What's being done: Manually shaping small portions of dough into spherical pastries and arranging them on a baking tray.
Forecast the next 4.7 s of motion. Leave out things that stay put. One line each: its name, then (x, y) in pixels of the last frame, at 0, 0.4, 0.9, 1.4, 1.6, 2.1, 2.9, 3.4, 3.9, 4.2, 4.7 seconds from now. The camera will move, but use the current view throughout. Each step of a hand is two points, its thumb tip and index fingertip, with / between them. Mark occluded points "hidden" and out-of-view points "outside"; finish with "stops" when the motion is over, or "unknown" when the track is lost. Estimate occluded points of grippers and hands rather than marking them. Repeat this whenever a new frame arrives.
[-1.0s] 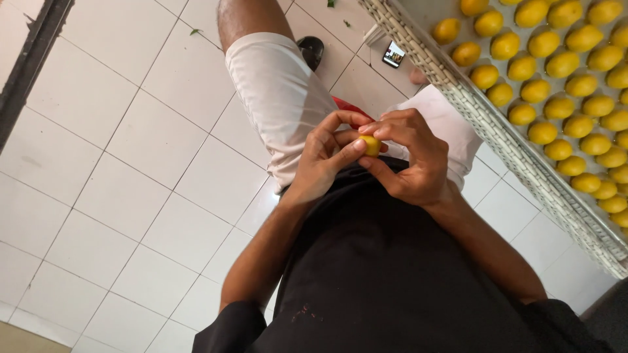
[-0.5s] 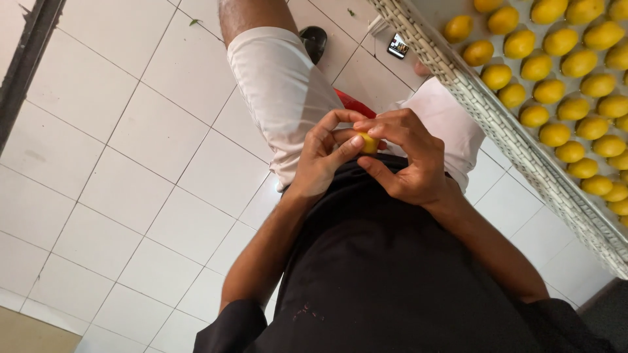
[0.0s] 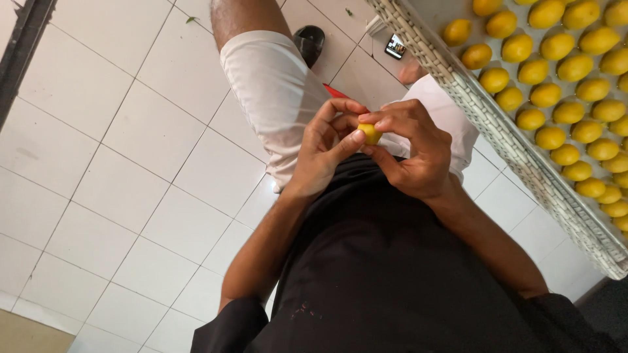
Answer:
yellow dough ball: (369, 132) (371, 133) (369, 132) (367, 130) (367, 130) (372, 135) (355, 129) (237, 165) (175, 214) (200, 196) (290, 147)
left hand: (362, 131)/(361, 107) (365, 132)/(364, 106) (365, 130)/(364, 104) (363, 130)/(362, 104) (363, 128)/(361, 103) (364, 131)/(359, 107) (347, 132)/(346, 114) (238, 172)/(235, 148) (175, 220)/(177, 189) (205, 208)/(204, 173) (278, 158)/(276, 134)
right hand: (358, 143)/(374, 126) (358, 143)/(375, 126) (360, 142)/(373, 124) (359, 142)/(371, 124) (358, 144)/(370, 124) (357, 144)/(375, 126) (343, 138)/(360, 126) (226, 189)/(238, 167) (163, 233)/(169, 212) (189, 212)/(201, 194) (272, 166)/(294, 145)

